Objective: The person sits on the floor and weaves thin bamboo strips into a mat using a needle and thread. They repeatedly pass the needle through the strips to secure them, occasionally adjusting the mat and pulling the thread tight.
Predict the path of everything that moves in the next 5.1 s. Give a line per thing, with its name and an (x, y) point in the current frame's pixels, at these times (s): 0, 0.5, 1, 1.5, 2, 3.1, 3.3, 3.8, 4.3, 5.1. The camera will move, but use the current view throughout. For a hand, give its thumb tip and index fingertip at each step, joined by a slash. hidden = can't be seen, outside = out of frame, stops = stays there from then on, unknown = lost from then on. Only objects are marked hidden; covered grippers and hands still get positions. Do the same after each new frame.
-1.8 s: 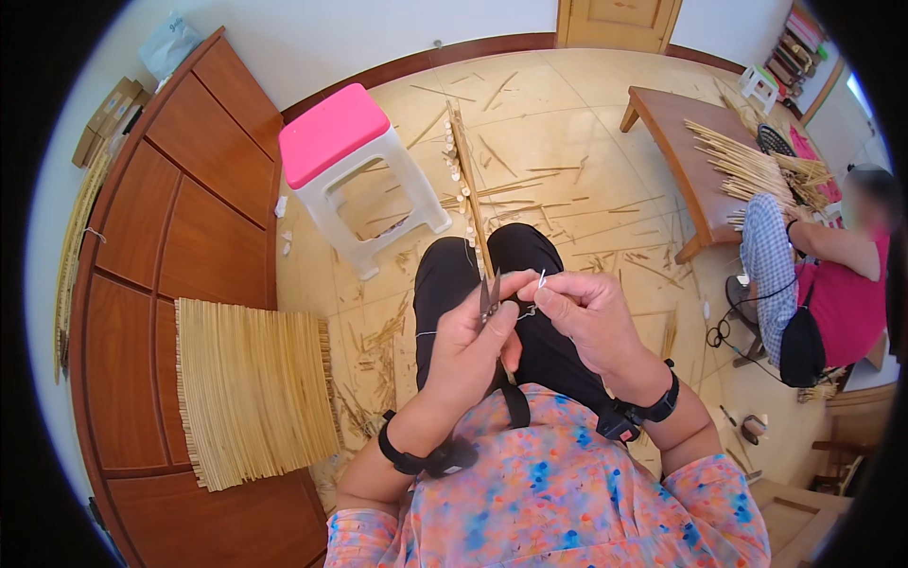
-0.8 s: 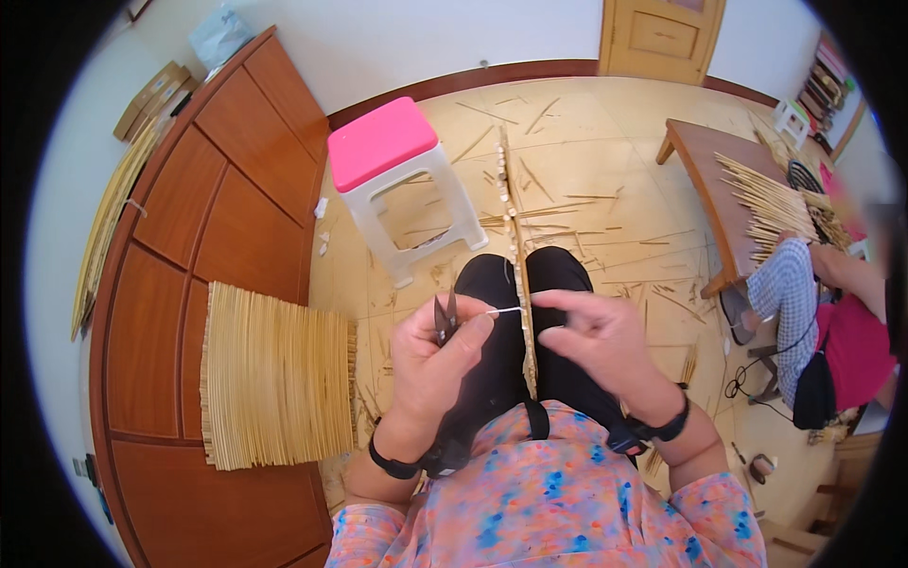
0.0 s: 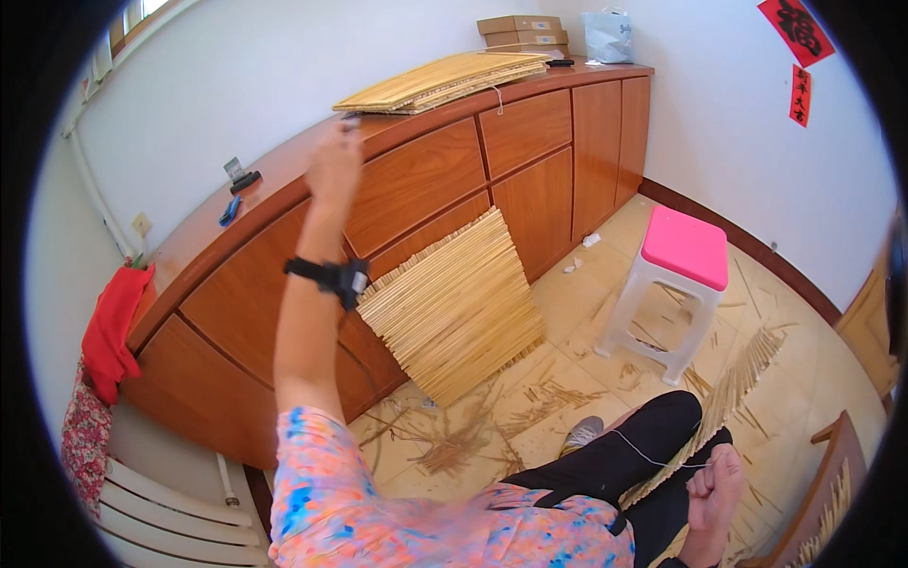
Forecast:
thin white thread: (655, 463) (667, 468) (674, 459) (677, 479) hidden (677, 489) (677, 490) (684, 484) (687, 476) (653, 433)
left hand: (357, 132)/(346, 130) (315, 159)/(308, 162) (464, 150)/(468, 133) (671, 487)/(693, 478) (659, 481)/(661, 479) (676, 488)/(684, 465) (673, 491)/(677, 466) (681, 487)/(690, 478) (684, 471)/(693, 468) (687, 488)/(695, 485)
right hand: (727, 450)/(718, 463) (693, 470)/(683, 473) (684, 472)/(671, 474) (674, 478)/(667, 472) (652, 485)/(646, 481) (679, 499)/(695, 472) (679, 497)/(685, 481) (689, 483)/(682, 485) (703, 479)/(696, 480) (667, 495)/(688, 483)

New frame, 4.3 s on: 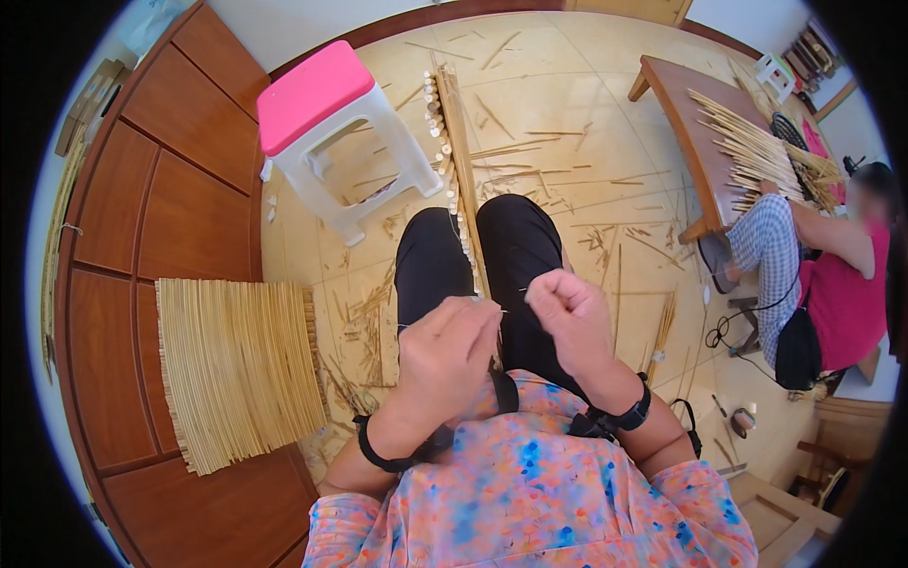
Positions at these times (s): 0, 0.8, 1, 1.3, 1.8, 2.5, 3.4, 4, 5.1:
thin white thread: (504, 312) (405, 327) (408, 328) (500, 331) (507, 313) (401, 330) stops
left hand: (491, 316)/(494, 307) (512, 336)/(516, 328) (516, 338)/(519, 332) (487, 325)/(490, 322) (499, 317)/(501, 302) (512, 320)/(506, 312) (516, 319)/(511, 314) (503, 326)/(501, 321) (507, 342)/(507, 338)
right hand: (528, 290)/(523, 297) (507, 345)/(515, 312) (494, 346)/(508, 316) (505, 338)/(500, 328) (510, 323)/(512, 310) (514, 320)/(523, 319) (518, 324)/(527, 324) (512, 330)/(518, 325) (521, 332)/(525, 325)

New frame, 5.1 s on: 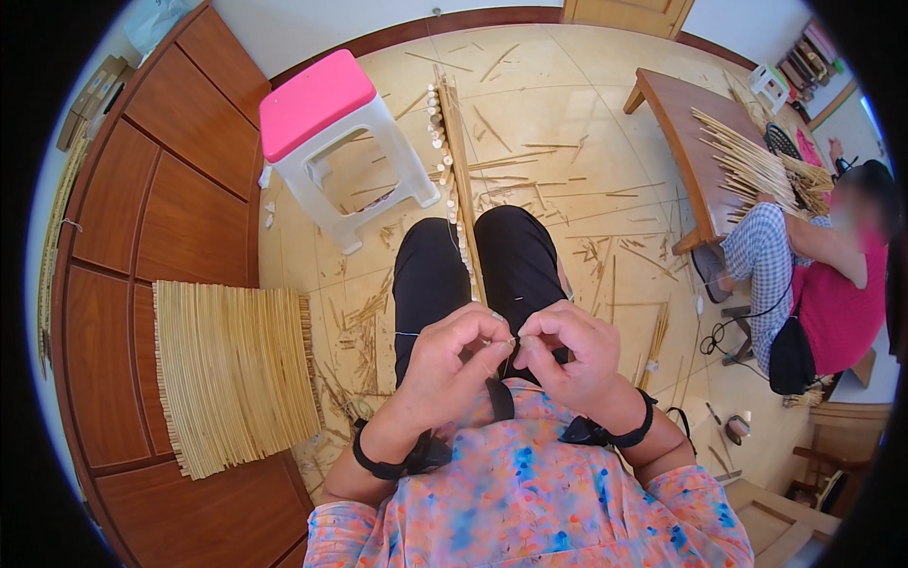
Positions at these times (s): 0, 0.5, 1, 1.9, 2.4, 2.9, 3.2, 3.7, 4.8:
thin white thread: (407, 334) (408, 333) (505, 330) hidden hidden hidden hidden (480, 319) hidden
left hand: (504, 348)/(504, 344) (504, 350)/(504, 347) (500, 340)/(499, 335) (486, 329)/(489, 321) (442, 291)/(442, 244) (432, 282)/(432, 281) (467, 299)/(469, 300) (487, 326)/(472, 281) (458, 280)/(460, 263)
right hand: (518, 338)/(522, 331) (521, 336)/(521, 333) (519, 337)/(523, 324) (514, 329)/(514, 321) (475, 298)/(485, 301) (483, 301)/(488, 300) (526, 313)/(533, 312) (504, 328)/(493, 303) (478, 282)/(485, 277)

